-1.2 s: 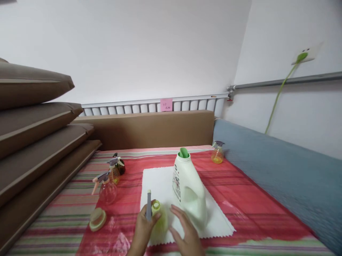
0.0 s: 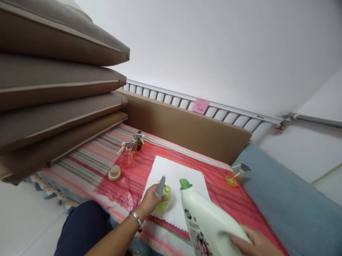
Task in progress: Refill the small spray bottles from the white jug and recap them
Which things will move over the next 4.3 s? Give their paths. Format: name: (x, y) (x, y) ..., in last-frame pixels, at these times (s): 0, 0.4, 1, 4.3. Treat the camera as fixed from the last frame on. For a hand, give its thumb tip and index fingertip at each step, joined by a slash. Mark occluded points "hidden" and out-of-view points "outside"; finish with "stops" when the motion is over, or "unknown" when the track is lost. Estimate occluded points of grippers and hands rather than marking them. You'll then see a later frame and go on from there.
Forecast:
white detergent jug: (211, 226) (207, 233) (216, 226) (222, 218)
right hand: (226, 232)/(223, 238) (220, 227)/(226, 244) (214, 215)/(225, 228) (216, 208)/(221, 215)

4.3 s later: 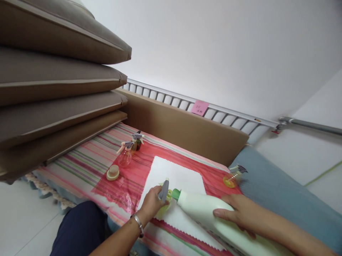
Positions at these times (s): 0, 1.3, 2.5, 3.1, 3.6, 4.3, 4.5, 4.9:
white detergent jug: (222, 219) (222, 220) (200, 187) (200, 183) stops
grey spray head with pale green trigger: (164, 191) (163, 191) (159, 189) (161, 190) (167, 179) (199, 170) (183, 177) (169, 184)
left hand: (168, 203)/(167, 193) (168, 202)/(167, 192) (166, 199)/(164, 188) (168, 197)/(167, 190) (164, 197)/(163, 187) (166, 201)/(163, 188) stops
right hand: (216, 209)/(220, 216) (215, 210)/(222, 217) (212, 191)/(203, 196) (173, 192)/(173, 185) (171, 186)/(167, 173) (203, 177)/(200, 164) (186, 183)/(183, 170) (171, 188)/(169, 184)

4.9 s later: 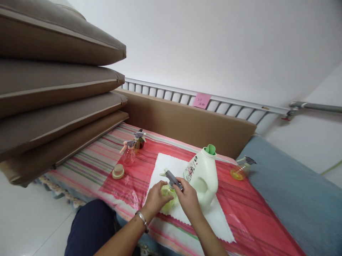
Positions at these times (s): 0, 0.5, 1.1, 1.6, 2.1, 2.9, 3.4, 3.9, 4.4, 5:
left hand: (171, 197)/(168, 184) (172, 196)/(168, 184) (172, 196)/(168, 183) (172, 197)/(168, 184) (173, 197)/(168, 184) (175, 189)/(174, 185) (175, 188)/(173, 184) (178, 191)/(176, 186) (179, 196)/(179, 187) (178, 192)/(176, 184)
right hand: (176, 184)/(173, 180) (179, 183)/(179, 181) (178, 185)/(182, 189) (176, 184)/(178, 181) (173, 186)/(173, 184) (176, 184)/(176, 179) (175, 180)/(176, 185) stops

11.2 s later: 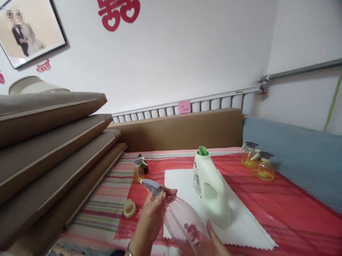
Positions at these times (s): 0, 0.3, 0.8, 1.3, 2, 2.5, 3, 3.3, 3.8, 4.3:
white detergent jug: (210, 187) (210, 187) (210, 187) (210, 187) (210, 187) (210, 187) (210, 187) (210, 187) (213, 189) (240, 226)
pink spray bottle body: (184, 224) (182, 225) (191, 227) (187, 227) (193, 212) (187, 214) stops
grey spray head with pink trigger: (152, 187) (150, 188) (158, 190) (154, 187) (150, 174) (177, 199) (175, 201) (174, 202) (176, 201) (177, 201)
left hand: (163, 192)/(166, 189) (162, 193)/(164, 190) (169, 193)/(172, 191) (166, 192)/(169, 189) (164, 176)/(161, 179) (188, 204)/(185, 197) unknown
right hand: (209, 219)/(186, 229) (196, 226)/(189, 208) (210, 220)/(191, 211) (189, 251)/(196, 213) (192, 225)/(200, 202) unknown

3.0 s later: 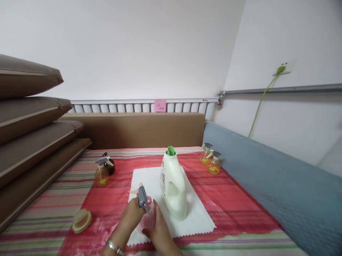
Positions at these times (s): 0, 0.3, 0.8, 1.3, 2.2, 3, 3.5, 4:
white detergent jug: (173, 184) (173, 184) (175, 189) (193, 223) (191, 217) (191, 211) (191, 208) (191, 208)
right hand: (147, 231)/(154, 201) (173, 211)/(173, 196) (176, 181)/(181, 189) (198, 210)/(209, 218) (187, 208)/(196, 209) (183, 204)/(193, 201) (183, 200)/(191, 200) (183, 200)/(191, 198)

